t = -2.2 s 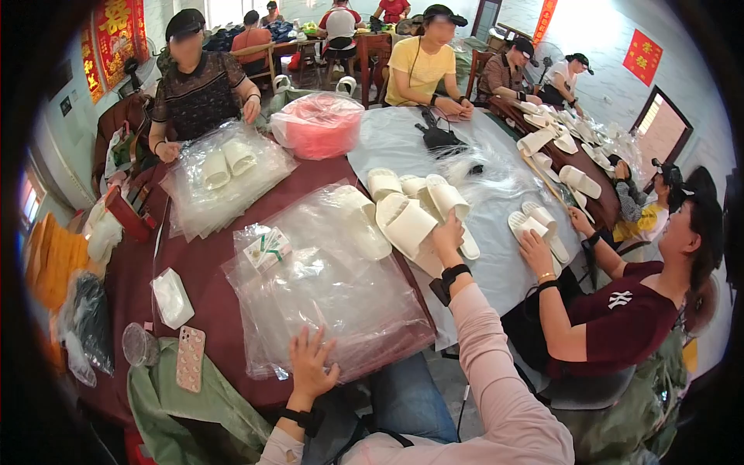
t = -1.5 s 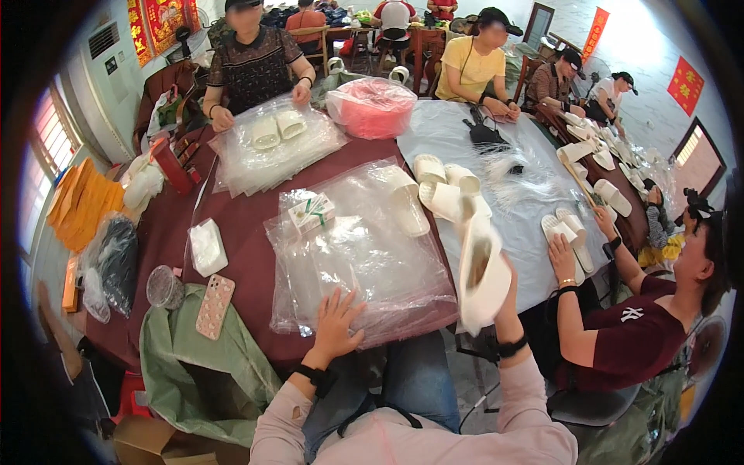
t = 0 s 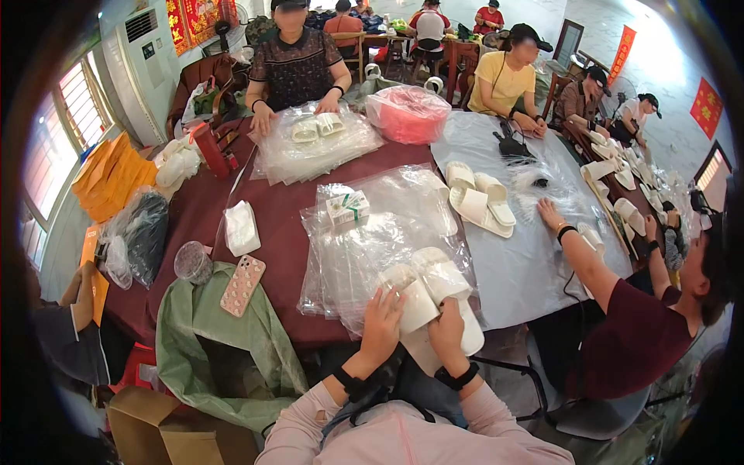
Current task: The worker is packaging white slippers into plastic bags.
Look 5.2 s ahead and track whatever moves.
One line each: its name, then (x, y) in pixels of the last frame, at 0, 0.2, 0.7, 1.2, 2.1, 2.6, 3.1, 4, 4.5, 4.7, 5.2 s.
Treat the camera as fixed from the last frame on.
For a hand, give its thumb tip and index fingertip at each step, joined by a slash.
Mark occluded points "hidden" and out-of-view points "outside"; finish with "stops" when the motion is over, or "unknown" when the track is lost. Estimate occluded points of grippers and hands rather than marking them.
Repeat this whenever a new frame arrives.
pair of white slippers: (432, 305) (422, 290) (423, 286) (428, 280) (416, 279) (436, 258) (224, 361) hidden hidden hidden hidden
clear plastic bag: (393, 258) (402, 255) (408, 263) (418, 267) (416, 276) (443, 261) (230, 361) hidden hidden hidden hidden
left hand: (397, 316)/(404, 294) (396, 317)/(403, 296) (397, 324)/(406, 306) (405, 322)/(386, 296) (420, 334)/(416, 304) (268, 305)/(268, 293) (213, 418)/(206, 416) (243, 320)/(218, 301) (393, 306)/(393, 280) (390, 309)/(389, 284) (390, 311)/(389, 290)
right hand: (435, 311)/(442, 304) (427, 302)/(431, 293) (429, 290)/(435, 282) (442, 285)/(442, 281) (424, 338)/(461, 302) (482, 301)/(485, 290) (290, 378)/(277, 366) (349, 292)/(352, 268) (441, 270)/(444, 253) (448, 269)/(452, 256) (463, 205)/(489, 199)

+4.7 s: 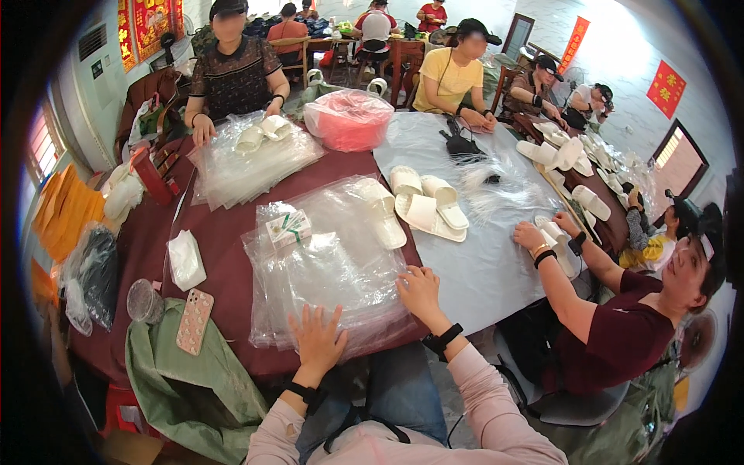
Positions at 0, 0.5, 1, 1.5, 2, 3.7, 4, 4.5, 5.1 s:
pair of white slippers: (435, 210) (436, 210) (451, 238) (475, 263) (466, 277) (399, 361) (395, 347) (370, 297) (417, 298)
clear plastic bag: (335, 273) (335, 273) (335, 273) (335, 273) (322, 267) (343, 278) (339, 278) (345, 280) (411, 287)
right hand: (401, 284)/(404, 271) (411, 215)/(437, 206) (448, 250)/(449, 249) (477, 269)/(489, 262) (466, 270)/(466, 265) (413, 345)/(404, 350) (411, 328)/(394, 325) (369, 277)/(363, 273) (427, 299)/(435, 289)

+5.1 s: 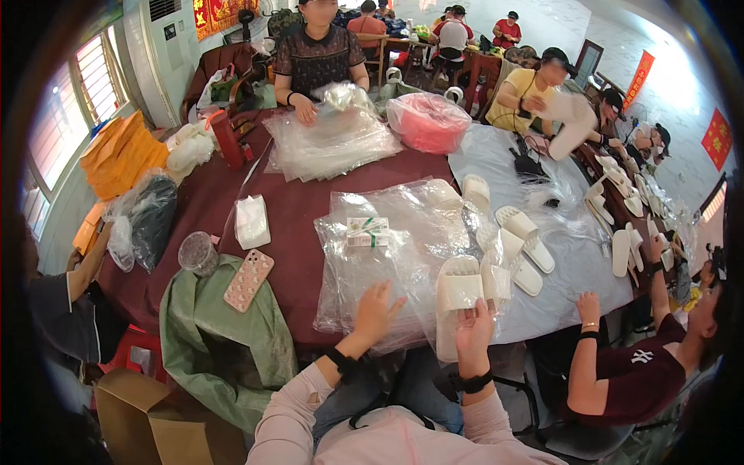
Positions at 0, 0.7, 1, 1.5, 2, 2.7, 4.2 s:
pair of white slippers: (471, 296) (429, 311) (431, 311) (299, 321) (226, 381) hidden hidden
clear plastic bag: (467, 285) (430, 294) (435, 299) (303, 327) (228, 382) hidden hidden
left hand: (401, 301)/(388, 280) (427, 336)/(434, 324) (424, 342)/(431, 327) (256, 317)/(270, 304) (157, 335)/(163, 340) (220, 366)/(214, 358) (364, 235)/(366, 213)
right hand: (478, 300)/(486, 293) (465, 307)/(463, 288) (476, 314)/(477, 287) (492, 375)/(450, 346) (449, 343)/(434, 323) (434, 341)/(425, 323) (438, 305)/(448, 291)

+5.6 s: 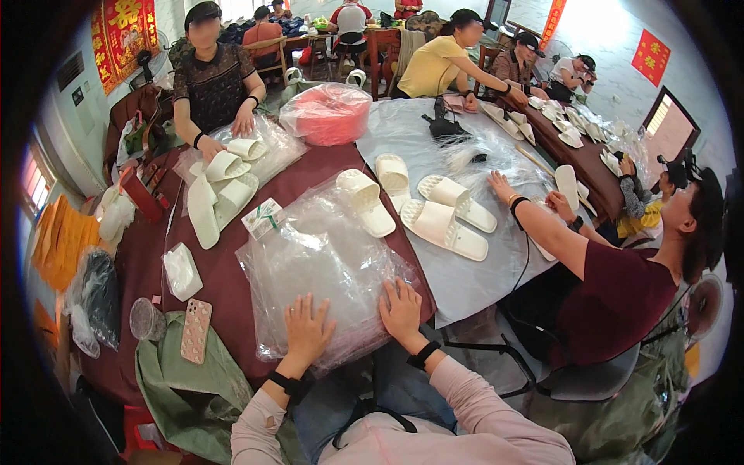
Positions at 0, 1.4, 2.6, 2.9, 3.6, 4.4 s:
pair of white slippers: (450, 217) (451, 217) (471, 243) (421, 314) (374, 300) (376, 309)
clear plastic bag: (328, 279) (328, 279) (328, 279) (328, 279) (328, 279) (303, 280)
right hand: (383, 300)/(389, 282) (439, 214)/(453, 203) (488, 239)/(486, 244) (439, 297)/(439, 303) (373, 312)/(371, 290) (383, 311)/(382, 296)

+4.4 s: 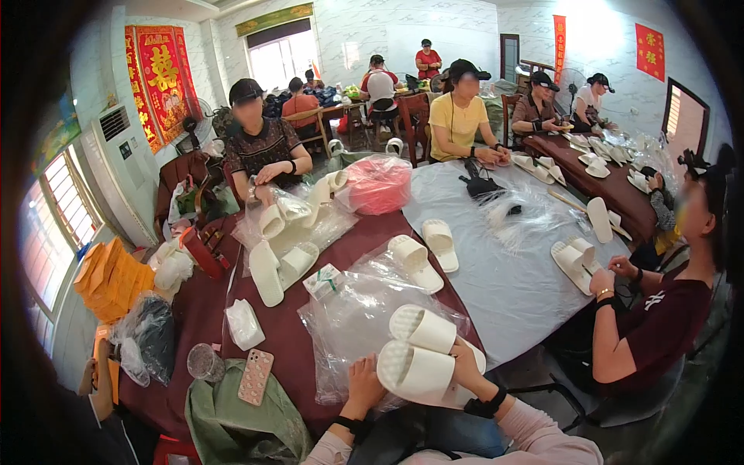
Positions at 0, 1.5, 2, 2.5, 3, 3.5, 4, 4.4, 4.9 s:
pair of white slippers: (428, 357) (422, 369) (411, 351) (404, 338) (398, 337) (395, 325) (391, 325) (393, 319) (386, 311)
clear plastic bag: (363, 331) (384, 337) (400, 328) (397, 325) (388, 322) (393, 322) (389, 325) (393, 324) (394, 318)
left hand: (388, 376)/(383, 362) (375, 360)/(375, 340) (376, 358)/(378, 339) (370, 362)/(356, 345) (365, 367)/(354, 349) (361, 374)/(351, 351) (363, 373)/(353, 352) stops
right hand: (435, 358)/(434, 346) (422, 374)/(423, 361) (398, 352)/(403, 341) (395, 333)/(405, 324) (405, 393)/(388, 368) (386, 365)/(380, 347) (422, 379)/(414, 351) (431, 370)/(425, 346) (420, 348)/(422, 337)

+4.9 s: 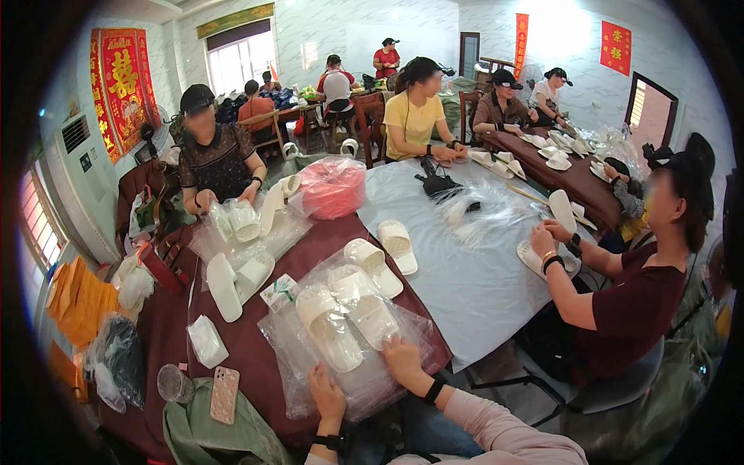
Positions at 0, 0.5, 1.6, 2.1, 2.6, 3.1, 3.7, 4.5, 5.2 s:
pair of white slippers: (346, 317) (342, 311) (340, 309) (342, 309) (330, 294) (372, 332) (376, 336) outside hidden
clear plastic bag: (346, 332) (346, 328) (344, 328) (347, 327) (334, 305) (373, 336) (377, 337) outside hidden
green woven sack: (221, 428) (221, 428) (221, 428) (221, 428) (221, 428) (221, 428) (220, 463) (239, 460) (219, 464)
left hand: (333, 383)/(321, 362) (331, 383)/(322, 362) (324, 378)/(318, 367) (321, 366)/(316, 358) (341, 378)/(328, 365) (336, 372)/(325, 362) (253, 457)/(236, 454) outside outside
right hand: (385, 353)/(386, 342) (373, 352)/(374, 342) (335, 390)/(323, 369) (344, 364)/(332, 334) (354, 315)/(350, 300) (448, 338)/(453, 320) (468, 347)/(474, 325) (269, 459)/(260, 449) outside

